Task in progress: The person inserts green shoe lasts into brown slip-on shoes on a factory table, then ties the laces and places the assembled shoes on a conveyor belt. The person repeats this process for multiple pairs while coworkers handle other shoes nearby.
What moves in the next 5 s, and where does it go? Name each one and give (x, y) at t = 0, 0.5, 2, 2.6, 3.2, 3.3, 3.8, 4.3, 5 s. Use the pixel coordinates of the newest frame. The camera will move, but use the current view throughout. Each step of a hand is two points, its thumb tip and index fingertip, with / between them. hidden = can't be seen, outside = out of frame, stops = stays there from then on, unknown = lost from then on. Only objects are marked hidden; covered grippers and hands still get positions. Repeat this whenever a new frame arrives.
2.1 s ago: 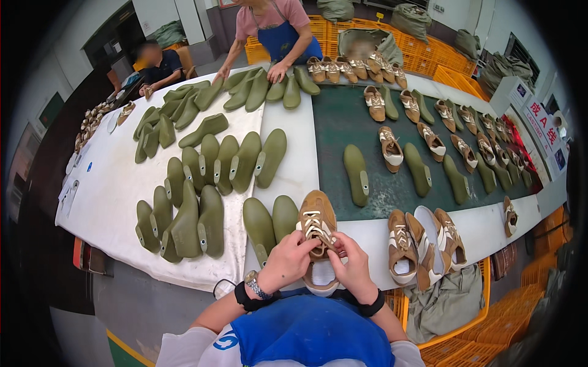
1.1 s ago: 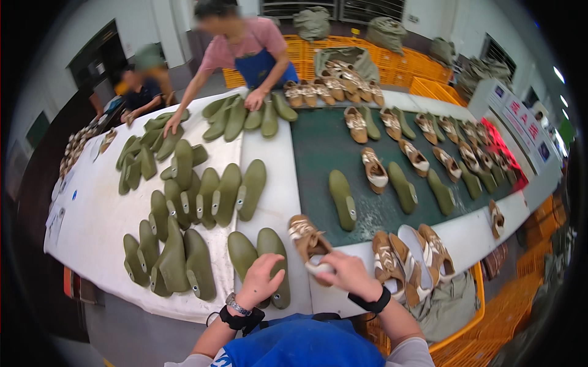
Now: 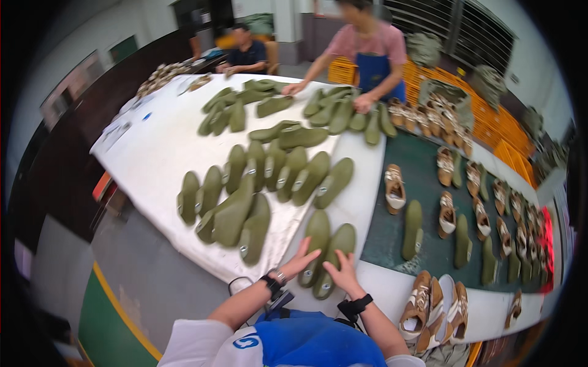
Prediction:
green shoe last: (335, 260) (342, 262) (347, 259) (345, 257) (343, 253) (342, 252) (344, 253) (344, 247) (356, 228)
green shoe last: (314, 246) (338, 251) stops
green shoe last: (254, 228) (258, 227) (318, 243) stops
green shoe last: (210, 225) (210, 225) (210, 225) (265, 229) stops
green shoe last: (210, 191) (210, 191) (210, 191) (210, 191) (234, 214) (247, 227) (250, 221) stops
green shoe last: (188, 197) (188, 197) (188, 197) (188, 197) (188, 197) (188, 197) (199, 199) (229, 220) hidden
left hand: (319, 252)/(309, 237) (257, 242)/(248, 223) (254, 224)/(246, 208) (270, 241)/(262, 234) (235, 233)/(222, 216) (245, 247)/(234, 227) (202, 207)/(194, 196) (232, 231)/(228, 210) (295, 143)/(288, 137)
right hand: (324, 266)/(336, 251) (338, 259)/(339, 246) (346, 260)/(342, 251) (348, 260)/(346, 251) (351, 263)/(349, 254) (352, 263)/(350, 254) (354, 264)/(353, 256) (351, 266)/(349, 257) (340, 268)/(340, 263)

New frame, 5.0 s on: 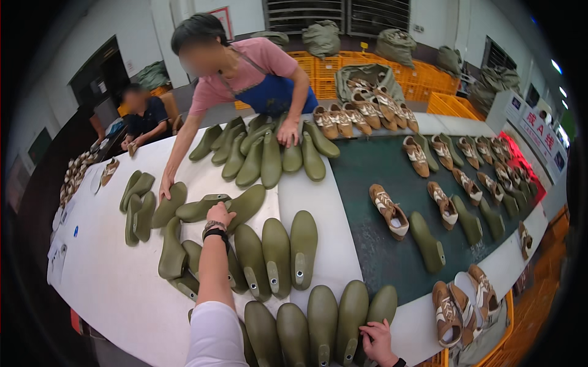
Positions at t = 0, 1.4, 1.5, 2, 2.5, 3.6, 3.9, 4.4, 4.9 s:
green shoe last: (379, 317) (377, 318) (376, 316) (376, 314) (371, 318) (375, 250) (374, 245) (382, 264) (390, 265)
green shoe last: (243, 206) (332, 249) (332, 250) (328, 254) stops
green shoe last: (202, 208) (202, 208) (202, 208) (206, 211) (229, 193) hidden hidden hidden hidden
left hand: (235, 214)/(223, 210) (345, 267)/(340, 251) (330, 257)/(328, 238) (207, 206)/(205, 204) (221, 213)/(209, 207) (359, 358)/(366, 339) (359, 358)/(365, 338) (357, 359)/(363, 336) (362, 347)/(364, 331)
right hand: (365, 334)/(362, 330) (362, 331)/(361, 327) (364, 330)/(362, 325) (356, 339)/(355, 335) (357, 335)/(356, 329) (370, 252)/(377, 235) (364, 255)/(360, 244) (386, 282)/(384, 265) (444, 330)/(455, 317)

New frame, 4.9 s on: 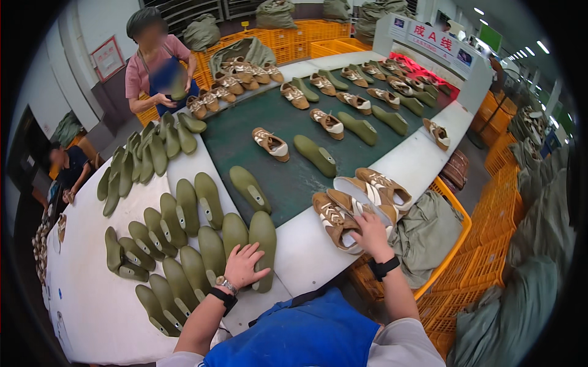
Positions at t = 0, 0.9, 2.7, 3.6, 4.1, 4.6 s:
brown sneaker with white laces: (354, 209) (285, 266) (277, 252) (270, 256) (259, 261) (254, 225)
left hand: (267, 271)/(262, 254) (291, 286)/(282, 261) (270, 283)/(266, 275) (272, 283)/(275, 272) (256, 281)/(256, 273) (247, 269)/(234, 249)
right hand: (353, 234)/(356, 217) (293, 292)/(291, 285) (286, 287)/(298, 284) (290, 271)/(290, 258) (291, 271)/(290, 262) (273, 250)/(270, 236)

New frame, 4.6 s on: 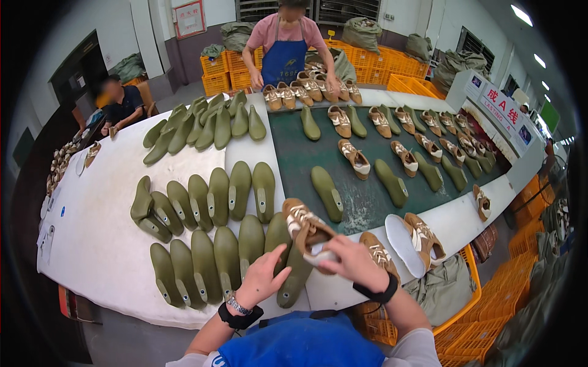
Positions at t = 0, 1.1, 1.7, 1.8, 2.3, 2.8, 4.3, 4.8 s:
brown sneaker with white laces: (310, 234) (308, 161) stops
green shoe last: (141, 199) (142, 198) (143, 204) (144, 199) (297, 248) (331, 255) (325, 261) (323, 262)
left hand: (287, 273)/(282, 250) (153, 218)/(140, 202) (135, 206)/(138, 208) (127, 213)/(134, 213) (266, 261)/(268, 252) (329, 300)/(343, 281) unknown
right hand: (323, 265)/(325, 251) (297, 267)/(294, 253) (287, 265)/(286, 261) (284, 263)/(283, 258) (285, 262)/(298, 238) (320, 278)/(333, 258) (334, 277)/(342, 257) (334, 276)/(341, 256)

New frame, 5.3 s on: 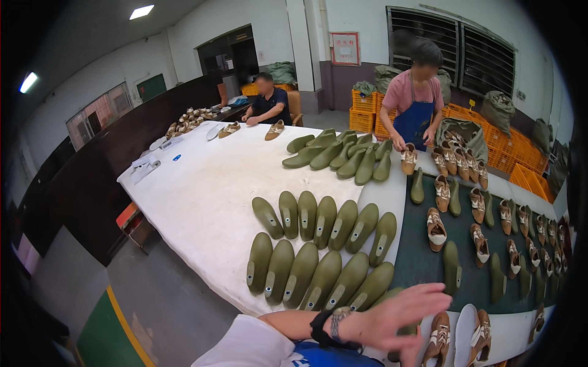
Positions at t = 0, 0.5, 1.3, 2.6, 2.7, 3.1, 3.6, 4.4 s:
brown sneaker with white laces: (438, 339) (438, 339) (438, 339) (420, 314) (410, 302) (396, 313) (393, 316) (391, 311)
green shoe last: (404, 338) (411, 321) (415, 252) (425, 258) stops
left hand: (410, 342)/(436, 306) (346, 288)/(351, 275) (348, 317)/(360, 304) (372, 312)/(384, 297) (385, 324)/(400, 306) (382, 321)/(391, 306) (376, 327)/(385, 315) (375, 326)/(378, 328)
right hand: (399, 342)/(411, 325) (397, 344)/(412, 328) (405, 272)/(407, 257) (417, 348)/(428, 334) (406, 340)/(420, 323) (381, 339)/(393, 332) (384, 338)/(385, 327) (387, 331)/(398, 320)

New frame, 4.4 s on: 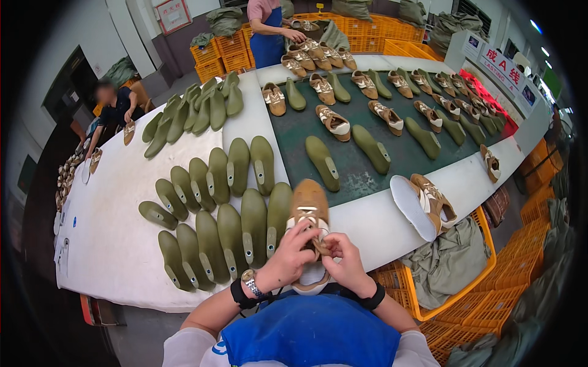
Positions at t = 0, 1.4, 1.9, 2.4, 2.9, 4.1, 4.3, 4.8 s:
brown sneaker with white laces: (310, 234) (299, 148) (300, 143) stops
green shoe last: (322, 163) (322, 163) (329, 151) (324, 168) (304, 181) stops
left hand: (306, 257)/(310, 258) (282, 251)/(282, 237) (279, 248)/(281, 236) (269, 239)/(260, 225) (351, 357)/(395, 338) (357, 340)/(391, 329) (355, 338)/(388, 328) (359, 335)/(390, 327)
right hand: (323, 254)/(325, 238) (308, 166)/(307, 161) (337, 173)/(332, 163) (341, 197)/(338, 181) (337, 230)/(332, 225) (334, 241)/(328, 237) (334, 241)/(328, 237) (328, 245)/(324, 239)

